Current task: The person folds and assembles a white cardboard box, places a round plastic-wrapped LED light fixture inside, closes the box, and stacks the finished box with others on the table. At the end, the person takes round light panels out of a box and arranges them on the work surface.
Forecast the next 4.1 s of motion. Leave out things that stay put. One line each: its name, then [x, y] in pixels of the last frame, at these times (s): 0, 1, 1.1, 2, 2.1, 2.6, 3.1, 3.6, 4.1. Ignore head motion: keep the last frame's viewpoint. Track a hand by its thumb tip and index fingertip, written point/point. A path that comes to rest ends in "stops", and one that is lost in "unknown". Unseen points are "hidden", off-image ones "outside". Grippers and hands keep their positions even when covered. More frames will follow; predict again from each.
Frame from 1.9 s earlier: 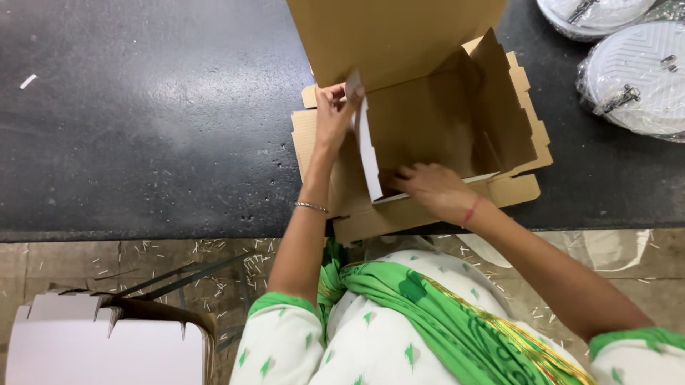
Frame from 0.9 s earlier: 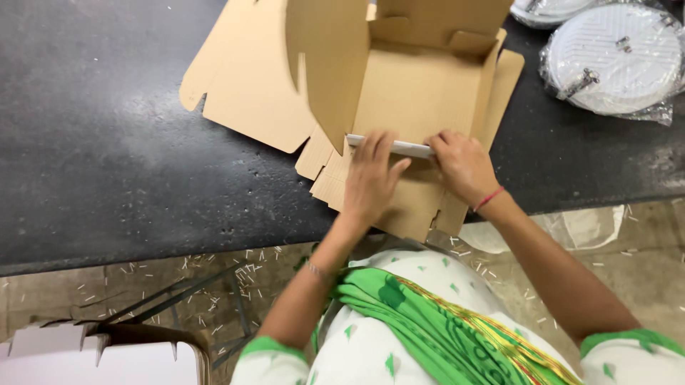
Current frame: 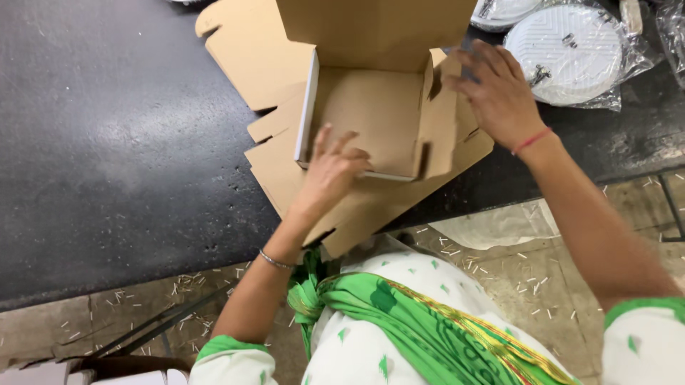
white cardboard box with brown interior: [369, 115] [350, 107] [350, 107] [345, 113] [341, 115] [344, 123] [358, 133] [352, 115] [351, 113]
round plastic-wrapped LED light: [564, 53] [564, 53] [564, 53] [564, 53] [564, 53] [564, 56] [387, 105] [353, 123] [353, 123]
left hand: [354, 167]/[360, 161] [361, 162]/[356, 159] [359, 155]/[354, 147] [383, 152]/[370, 151] [387, 156]/[374, 151] [358, 184]/[373, 167] [313, 157]/[309, 140] [258, 108]/[220, 81] [266, 1]/outside
right hand: [479, 97]/[451, 86] [425, 127]/[411, 123] [423, 128]/[403, 115] [399, 151]/[392, 134] [405, 149]/[393, 129] [519, 98]/[533, 70] [441, 133]/[430, 86] [411, 55]/[407, 37] outside

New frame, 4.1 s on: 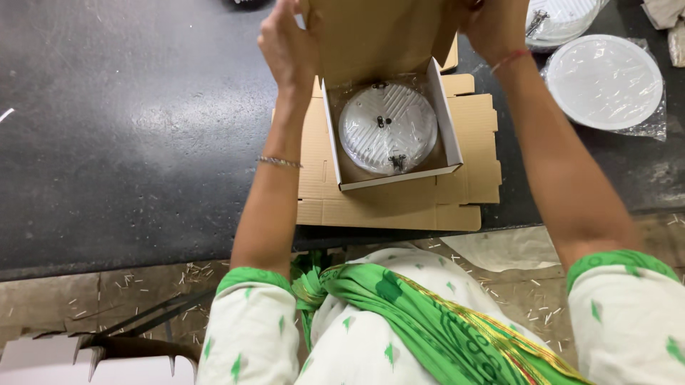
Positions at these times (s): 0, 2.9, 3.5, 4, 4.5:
white cardboard box with brown interior: [387, 118] [389, 37] [391, 43] [406, 110] [280, 169]
left hand: [322, 4]/outside outside [319, 34]/[307, 29] [333, 164]/[329, 142] [270, 230]/[263, 220]
right hand: [450, 3]/outside outside [451, 37]/[476, 32] [483, 99]/[439, 118] [376, 174]/[356, 154]

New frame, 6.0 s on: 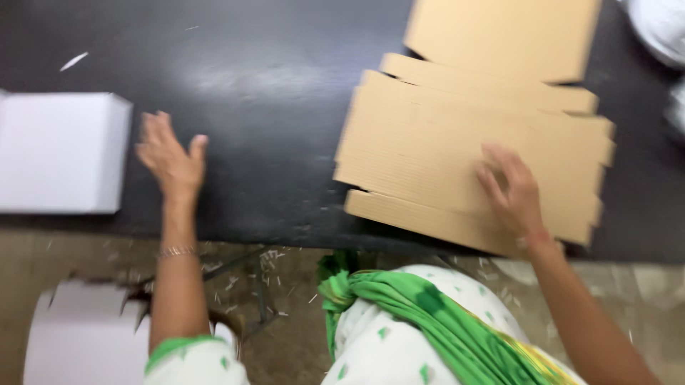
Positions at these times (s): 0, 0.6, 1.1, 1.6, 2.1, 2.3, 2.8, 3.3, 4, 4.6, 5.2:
white cardboard box with brown interior: [471, 155] [493, 164] [476, 162] [469, 161] [510, 184] [513, 176] [508, 185] [498, 176] [483, 160] [483, 184] [521, 186]
left hand: [206, 139]/[168, 113] [353, 178]/[344, 162] [336, 169]/[336, 174] [275, 250]/[238, 247] [374, 213]/[343, 196] [370, 214]/[362, 201] [495, 228]/[472, 189] [415, 124]/[402, 127] [449, 125]/[441, 102] [396, 76]/[410, 94] [449, 263]/[455, 235]
right hand: [481, 172]/[489, 151] [432, 286]/[414, 246] [574, 192]/[623, 164] [588, 194]/[626, 175] [614, 201]/[630, 179] [633, 204]/[619, 191] [497, 222]/[531, 178] [586, 115]/[563, 128] [503, 125]/[518, 100] [596, 65]/[550, 95] [545, 286]/[547, 266]

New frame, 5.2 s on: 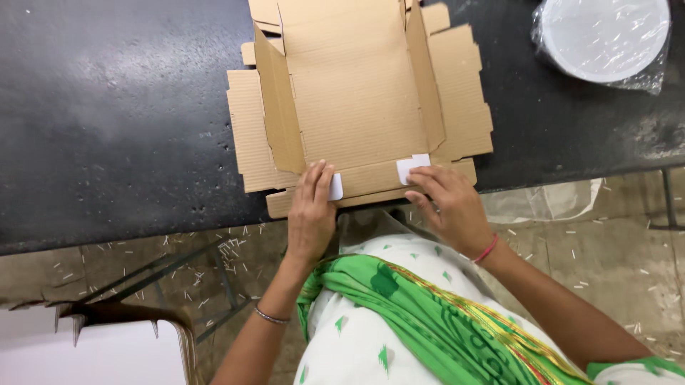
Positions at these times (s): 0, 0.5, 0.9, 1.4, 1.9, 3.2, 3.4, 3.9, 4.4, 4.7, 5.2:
white cardboard box with brown interior: [353, 102] [354, 101] [354, 97] [351, 103] [368, 99] [394, 73] [372, 91] [351, 86] [348, 82] [345, 77] [337, 80]
left hand: [335, 196]/[329, 167] [280, 151]/[271, 130] [242, 10]/[266, 8] [252, 37]/[264, 39] [302, 73]/[278, 58] [360, 127]/[349, 114] [306, 95]/[316, 67] [323, 141]/[330, 133] [377, 164]/[361, 165] [363, 131]/[352, 131] [377, 143]/[362, 132]
right hand: [407, 197]/[409, 179] [380, 167]/[374, 162] [379, 163]/[373, 159] [375, 164]/[373, 158] [360, 174]/[344, 163] [380, 149]/[389, 136] [409, 139]/[394, 118] [445, 122]/[434, 112] [440, 119]/[414, 118] [426, 97]/[403, 91] [395, 136]/[389, 108]

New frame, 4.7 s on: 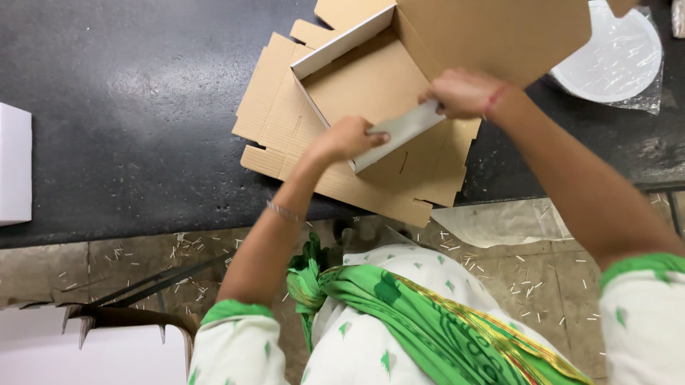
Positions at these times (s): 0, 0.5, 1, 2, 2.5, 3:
white cardboard box with brown interior: [369, 91] [363, 93] [367, 100] [391, 122] [393, 119] [388, 117]
round plastic-wrapped LED light: [610, 56] [610, 56] [610, 56] [467, 83] [388, 123] [388, 123]
left hand: [386, 139]/[375, 140] [397, 152]/[384, 141] [414, 144]/[394, 145] [395, 163]/[386, 148] [304, 86]/[264, 56] outside
right hand: [444, 111]/[422, 105] [415, 146]/[410, 119] [420, 139]/[417, 121] [540, 50]/[526, 50] [469, 27]/[484, 11] outside

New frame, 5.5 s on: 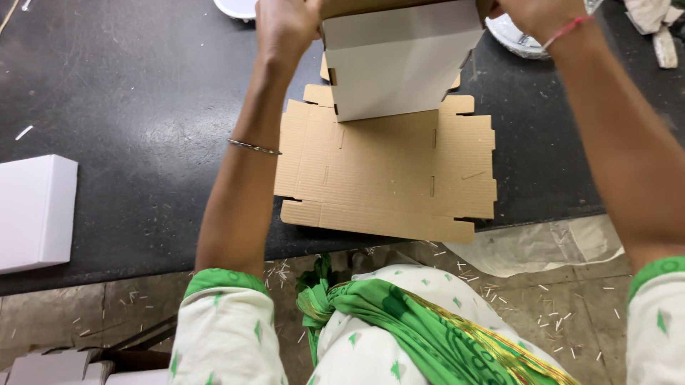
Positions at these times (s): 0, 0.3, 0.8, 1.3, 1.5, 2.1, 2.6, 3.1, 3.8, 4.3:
white cardboard box with brown interior: [398, 59] [402, 54] [394, 62] [399, 85] [410, 89] [367, 148] [2, 203] outside [47, 195] [47, 195]
flat brown cardboard box blank: [387, 160] [387, 160] [387, 160] [387, 160] [387, 160] [387, 160] [387, 160] [387, 160] [387, 164] [408, 158]
left hand: outside/[317, 10] [334, 4]/[321, 8] [330, 33]/[327, 34] [335, 77]/[324, 62] [346, 147]/[318, 127] [311, 198]/[306, 196] outside [79, 221]/outside [251, 178]/[239, 169] [314, 199]/[301, 191]

